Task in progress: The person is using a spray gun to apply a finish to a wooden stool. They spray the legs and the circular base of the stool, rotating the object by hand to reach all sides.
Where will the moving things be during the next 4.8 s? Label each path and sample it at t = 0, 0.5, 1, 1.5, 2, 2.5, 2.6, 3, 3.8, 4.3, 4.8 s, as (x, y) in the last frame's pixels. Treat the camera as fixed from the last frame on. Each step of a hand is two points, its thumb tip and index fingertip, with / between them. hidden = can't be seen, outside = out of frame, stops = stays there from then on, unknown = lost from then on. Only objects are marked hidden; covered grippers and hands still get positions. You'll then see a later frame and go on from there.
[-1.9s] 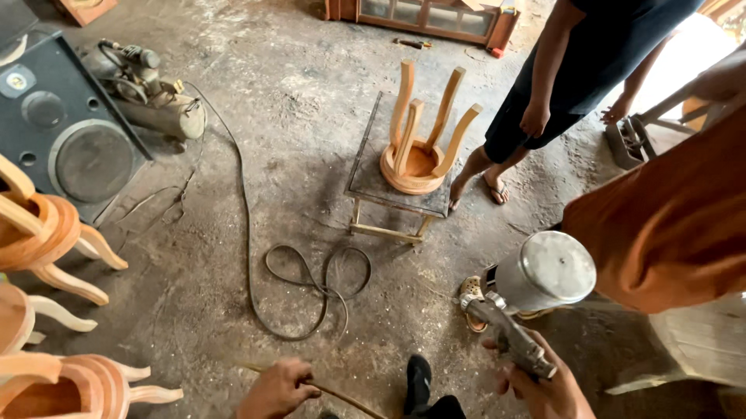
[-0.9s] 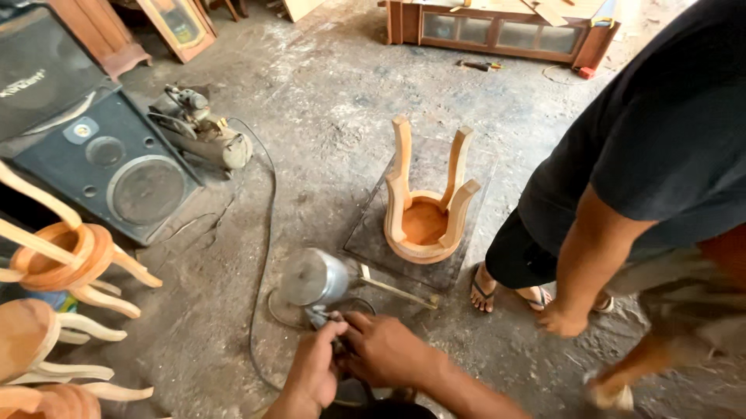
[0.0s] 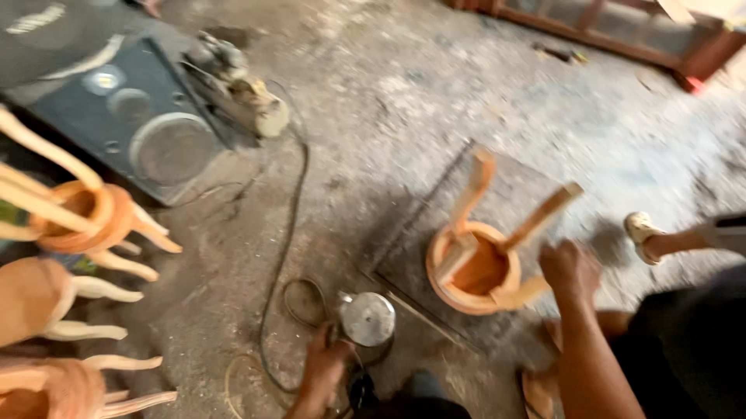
metal spray gun with paint cup: (353, 326) (361, 330) (327, 321) (334, 319) (333, 315) (336, 315) (336, 314) (334, 314) (337, 313) (341, 318) (397, 314)
yellowish air hose: (239, 367) (218, 383) outside (208, 409) (208, 404) (214, 393) (222, 385) (242, 364) (248, 360) (251, 372) outside
left hand: (347, 340)/(337, 323) (352, 352)/(349, 341) (326, 342)/(325, 335) (334, 342)/(328, 333) (333, 342)/(328, 328) (336, 339)/(332, 324) (335, 342)/(331, 324) (335, 339)/(332, 324) (338, 338)/(334, 323) (347, 344)/(341, 328) (409, 344)/(399, 336)
right hand: (544, 240)/(554, 251) (544, 254)/(552, 259) (540, 252)/(558, 261) (541, 250)/(556, 260) (539, 250)/(552, 264) (542, 251)/(555, 261) (541, 249)/(554, 259) (538, 246)/(552, 254) (538, 246)/(551, 256) (532, 241)/(544, 249) (462, 356)/(465, 315)

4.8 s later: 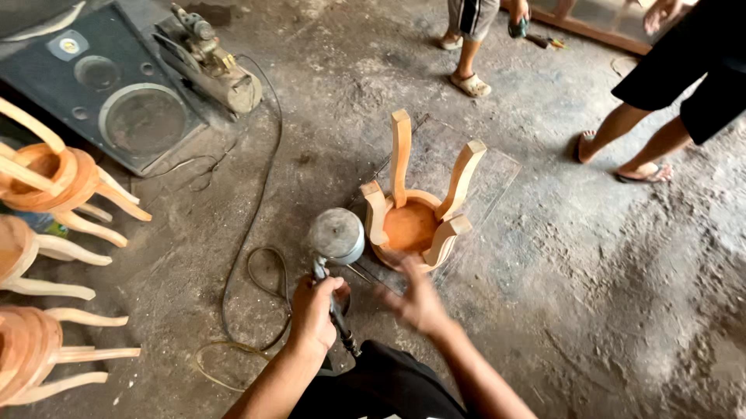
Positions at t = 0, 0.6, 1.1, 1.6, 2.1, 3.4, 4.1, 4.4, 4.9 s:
metal spray gun with paint cup: (329, 254) (391, 244) (394, 219) (371, 220) (362, 226) (484, 268) (466, 256) (468, 257) (484, 258)
yellowish air hose: (210, 349) (422, 375) (373, 384) outside outside hidden hidden hidden hidden
left hand: (336, 280)/(330, 274) (371, 311)/(366, 299) (362, 330)/(371, 317) (346, 327)/(354, 313) (351, 324)/(357, 310) (434, 357)/(433, 354) (425, 348)/(432, 341) (430, 349)/(436, 344) (441, 357)/(442, 346)
right hand: (383, 293)/(388, 256) (387, 322)/(382, 275) (360, 303)/(342, 276) (338, 286)/(322, 278) (331, 286)/(319, 288) (440, 320)/(434, 312) (435, 314)/(426, 311) (438, 312)/(432, 308) (450, 308)/(443, 305)

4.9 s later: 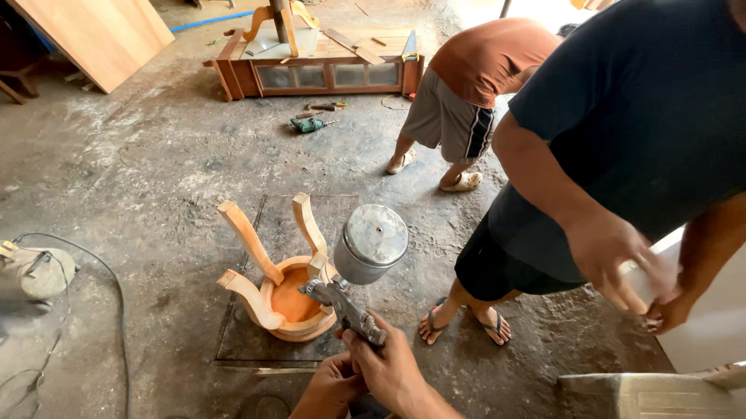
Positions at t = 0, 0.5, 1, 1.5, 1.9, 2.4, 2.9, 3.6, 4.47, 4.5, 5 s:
metal spray gun with paint cup: (354, 277) (356, 278) (353, 278) (352, 276) (351, 269) (351, 263) (354, 261) (361, 262) (373, 261) stops
left hand: (373, 380)/(370, 370) (371, 378)/(371, 369) (371, 377)/(372, 368) (370, 376)/(372, 368) (363, 361)/(370, 362) (363, 359)/(367, 350) (362, 354)/(371, 334) (362, 351)/(371, 334) (361, 346)/(376, 349) (360, 349)/(377, 349) (408, 387)/(414, 373)
right hand: (348, 332)/(343, 334) (350, 331)/(344, 334) (347, 331)/(342, 334) (346, 331)/(341, 333) (341, 325)/(335, 322) (341, 323)/(339, 304) (343, 324)/(336, 305) (347, 316)/(337, 311) (367, 316)/(345, 316) (367, 316)/(345, 315) (373, 303)/(361, 315)

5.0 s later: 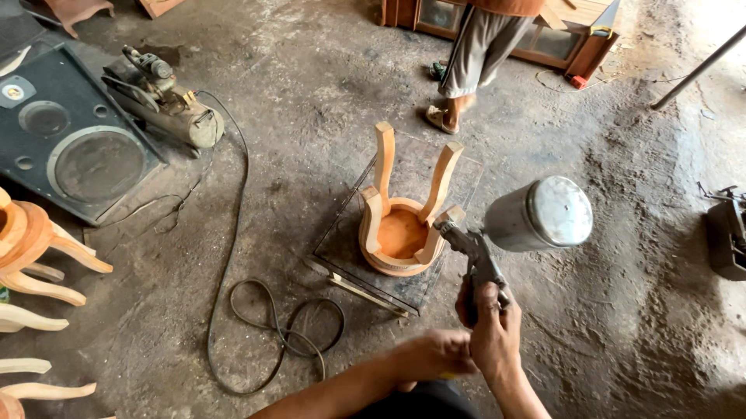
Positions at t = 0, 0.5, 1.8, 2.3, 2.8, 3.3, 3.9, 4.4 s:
metal spray gun with paint cup: (504, 237) (585, 157) (471, 185) (450, 210) (469, 182) (480, 149) (426, 200) (409, 206)
yellowish air hose: (441, 377) (417, 337) (452, 306) (452, 309) (444, 305) (469, 290) stops
left hand: (481, 371)/(488, 362) (391, 354)/(386, 353) (486, 295)/(485, 293) (487, 299)/(489, 301) (468, 301)/(470, 297) (477, 294)/(472, 294) stops
right hand: (492, 280)/(465, 285) (587, 210)/(545, 197) (487, 209)/(480, 196) (466, 231)/(467, 221) (488, 208)/(482, 199) (514, 170)/(487, 179) (450, 213)/(449, 218) (425, 224)/(429, 222)

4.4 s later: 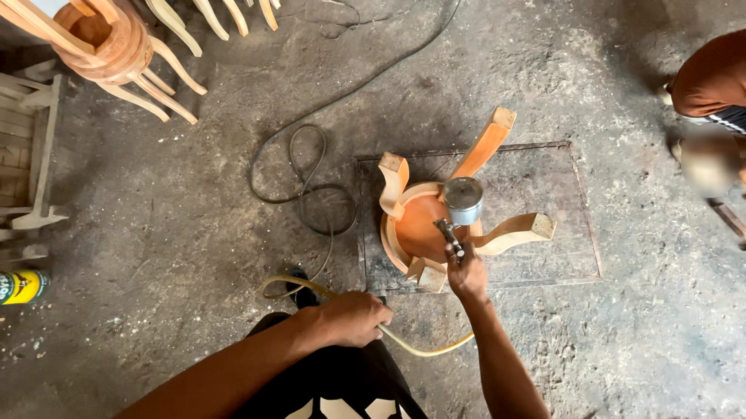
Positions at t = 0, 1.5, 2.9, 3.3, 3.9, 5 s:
metal spray gun with paint cup: (458, 218) (510, 332) (377, 285) (438, 372) (485, 313) (498, 369)
yellowish air hose: (375, 325) (297, 266) (226, 212) (268, 261) (331, 325) (326, 264)
left hand: (377, 334)/(378, 328) (294, 270)/(288, 264) (223, 209)/(228, 205) (262, 264)/(268, 261) (327, 328)/(329, 321) (321, 273)/(328, 264)
right hand: (447, 246)/(458, 250) (453, 353)/(469, 323) (345, 279)/(347, 288) (400, 365)/(390, 361) (463, 321)/(461, 336) (448, 369)/(460, 359)

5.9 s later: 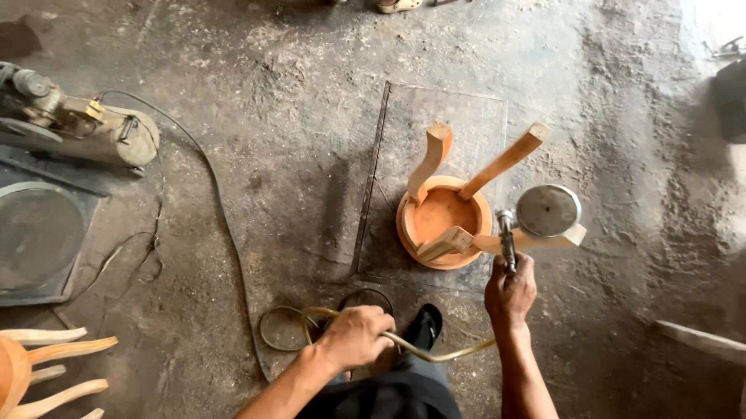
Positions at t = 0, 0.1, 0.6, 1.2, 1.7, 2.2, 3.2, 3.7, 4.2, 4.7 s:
metal spray gun with paint cup: (527, 226) (511, 227) (525, 230) (502, 243) (489, 235) (464, 219) (483, 219) (475, 291) (522, 314) (552, 356)
yellowish air hose: (388, 334) (389, 338) (386, 339) (394, 345) (393, 350) (387, 348) (383, 351) (378, 386) outside outside
left hand: (393, 342)/(388, 333) (393, 345)/(390, 337) (389, 345)/(385, 339) (393, 349)/(390, 343) (392, 354)/(391, 348) (387, 351)/(386, 344) (385, 356)/(383, 349) (381, 391)/(380, 380) outside outside
right hand: (502, 256)/(511, 256) (487, 257)/(497, 259) (495, 257)/(505, 254) (478, 268)/(491, 267) (470, 262)/(479, 265) (453, 246)/(457, 249) (464, 244)/(469, 251) (464, 317)/(468, 323) (501, 339)/(499, 343) (540, 404)/(532, 379)

